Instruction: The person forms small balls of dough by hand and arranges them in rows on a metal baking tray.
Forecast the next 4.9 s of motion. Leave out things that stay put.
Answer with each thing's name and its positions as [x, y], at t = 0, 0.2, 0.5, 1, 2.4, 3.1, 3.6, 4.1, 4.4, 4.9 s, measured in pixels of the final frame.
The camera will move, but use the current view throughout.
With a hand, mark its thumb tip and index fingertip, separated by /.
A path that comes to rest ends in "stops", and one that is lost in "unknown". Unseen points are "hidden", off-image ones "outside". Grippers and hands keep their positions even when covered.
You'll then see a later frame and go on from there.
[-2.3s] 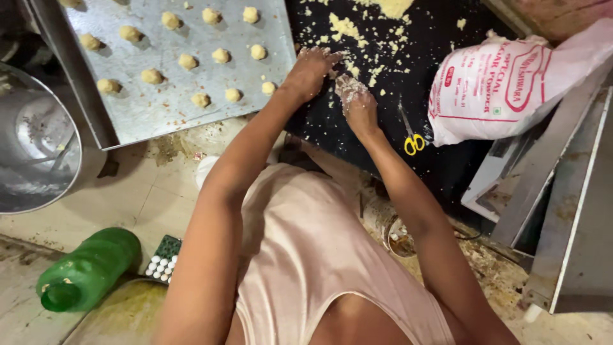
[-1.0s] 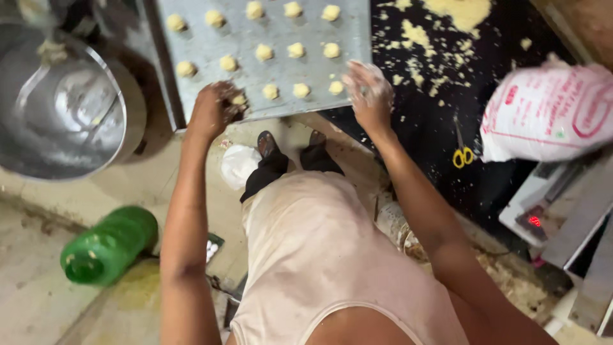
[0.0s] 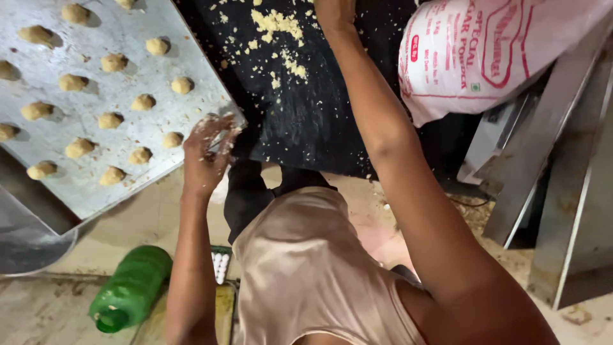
small yellow dough ball: hidden hidden hidden hidden [290, 104] [283, 120] [275, 113] [286, 118] [287, 128] [297, 124]
left hand: [232, 133]/[229, 120] [240, 120]/[240, 107] [250, 116]/[252, 106] [237, 115]/[235, 104] [249, 119]/[236, 97] [253, 120]/[241, 97] [251, 119]/[241, 101] [271, 142]/[261, 109] [259, 135]/[238, 107] [255, 148]/[230, 128]

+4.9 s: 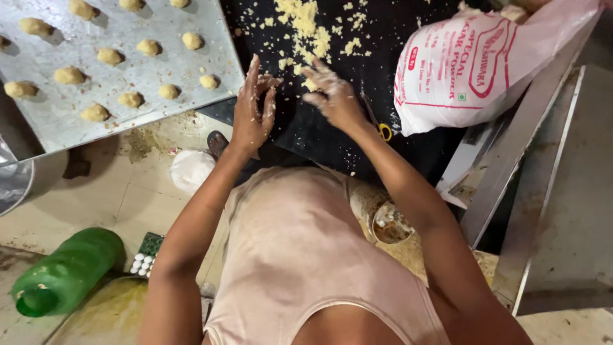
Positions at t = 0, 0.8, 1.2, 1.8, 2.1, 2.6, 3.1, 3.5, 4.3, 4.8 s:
metal baking tray with rows of dough balls: [110, 38] [110, 38] [110, 38] [110, 38] [60, 41] [77, 70] outside outside outside outside
small yellow dough ball: [95, 113] [95, 113] [95, 113] [95, 113] [95, 113] [111, 163] [12, 251] outside outside outside
small yellow dough ball: [311, 83] [327, 72] [220, 74] [33, 144] [33, 144] [69, 189] outside outside hidden hidden
left hand: [271, 90]/[253, 56] [180, 95]/[149, 65] [6, 141]/outside outside [10, 122]/[8, 121] [40, 180]/[48, 182] outside outside outside [49, 152]/[42, 130]
right hand: [311, 95]/[311, 80] [319, 77]/[319, 73] [224, 84]/[215, 66] [88, 115]/[89, 101] [264, 33]/[268, 27] [211, 58]/[217, 56] [12, 116]/[22, 113] outside/[0, 94] outside [153, 62]/[161, 57]

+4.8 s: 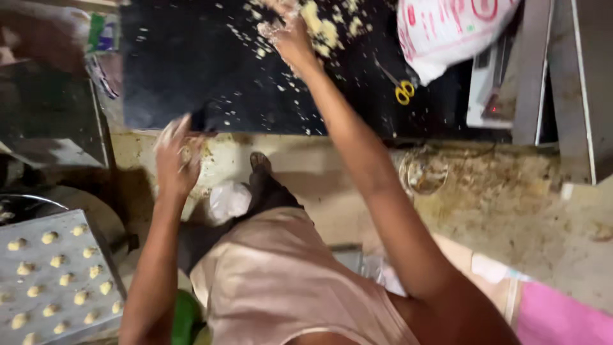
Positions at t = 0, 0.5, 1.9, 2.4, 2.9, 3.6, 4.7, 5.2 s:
deep metal baking tray: [592, 81] [592, 81] [592, 81] [592, 81] [592, 81] [592, 81] outside outside
left hand: [198, 143]/[186, 121] [327, 16]/outside outside unknown
right hand: [263, 14]/[269, 6] outside [362, 43]/[393, 0] [319, 41]/outside outside outside [521, 97]/[534, 89] [527, 83]/[522, 76]

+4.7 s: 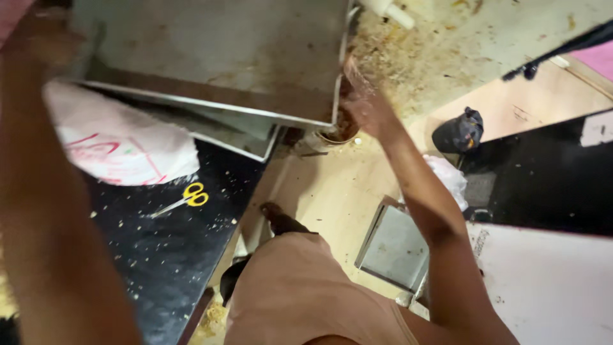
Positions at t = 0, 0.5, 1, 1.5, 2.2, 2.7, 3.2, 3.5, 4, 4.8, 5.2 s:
deep metal baking tray: [211, 38] [186, 37] [290, 102] [151, 278] outside outside stops
small yellow dough ball: hidden hidden hidden hidden hidden hidden hidden [71, 208] [76, 196] [84, 183] [89, 191]
left hand: [121, 23]/[116, 1] [197, 110]/[200, 80] [261, 245]/[272, 207] outside outside outside [94, 308]/[74, 306] [69, 305]/[45, 306] [74, 313]/[41, 318] [74, 324]/[35, 337] [68, 315]/[28, 324]
right hand: [347, 92]/[342, 65] [334, 59]/[324, 53] [311, 136]/[293, 134] [326, 221]/[324, 200] [119, 302]/[109, 290] [55, 186]/[39, 193] [81, 197]/[70, 204] [69, 205]/[48, 207] [87, 197]/[80, 202] [91, 188]/[85, 194] [94, 189]/[78, 198]

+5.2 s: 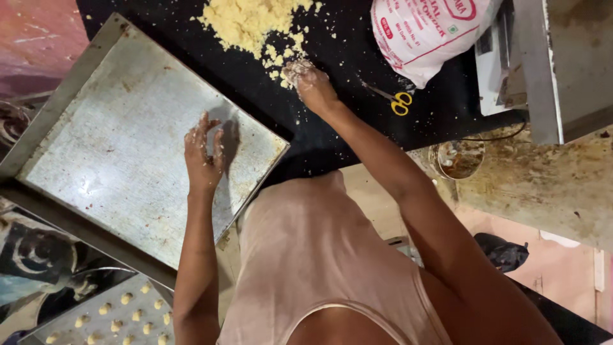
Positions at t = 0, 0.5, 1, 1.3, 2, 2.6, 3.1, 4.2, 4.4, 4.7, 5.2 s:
small yellow dough ball: [295, 73] [297, 78] [317, 90] [305, 98] [289, 108] [285, 108] [295, 100] [294, 85] [234, 71] [87, 77] [106, 46]
left hand: [216, 132]/[202, 109] [263, 114]/[258, 90] [277, 77]/[275, 40] [267, 93]/[269, 63] [263, 118]/[249, 97] [265, 110]/[251, 87] [256, 108]/[236, 82] [194, 142]/[163, 129] [178, 145]/[145, 132] [160, 144]/[123, 131] [119, 62]/[115, 52]
right hand: [299, 76]/[284, 67] [300, 84]/[284, 74] [307, 94]/[299, 78] [304, 102]/[295, 92] [303, 98]/[287, 90] [292, 106]/[283, 83] [301, 101]/[286, 84] [300, 82]/[292, 76] [257, 61]/[247, 53] [132, 53]/[145, 61] [265, 63]/[269, 63]

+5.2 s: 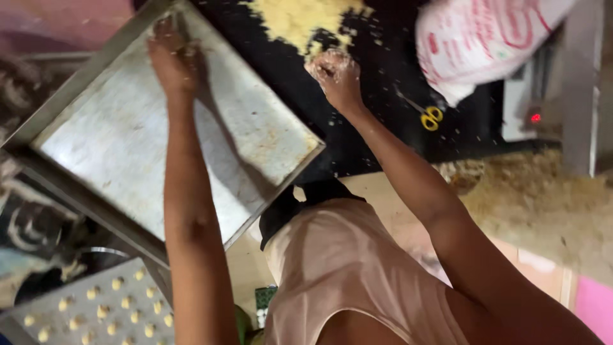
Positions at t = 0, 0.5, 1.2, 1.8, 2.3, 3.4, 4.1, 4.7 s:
small yellow dough ball: [172, 34] [240, 95] stops
small lump of yellow dough: hidden hidden [362, 73] [361, 117] [373, 120] [360, 116] [364, 113] [361, 123]
left hand: [157, 40]/[155, 30] [204, 62]/[188, 38] [336, 113]/[334, 96] [354, 128]/[351, 113] [353, 131]/[351, 112] [347, 127]/[343, 110] [331, 134]/[328, 115] [336, 118]/[368, 79]
right hand: [311, 67]/[314, 66] [325, 17]/[319, 5] [361, 77]/[353, 66] [375, 123]/[358, 116] [382, 117]/[371, 104] [366, 118]/[357, 105] [366, 116]/[359, 103] [358, 128]/[355, 118]

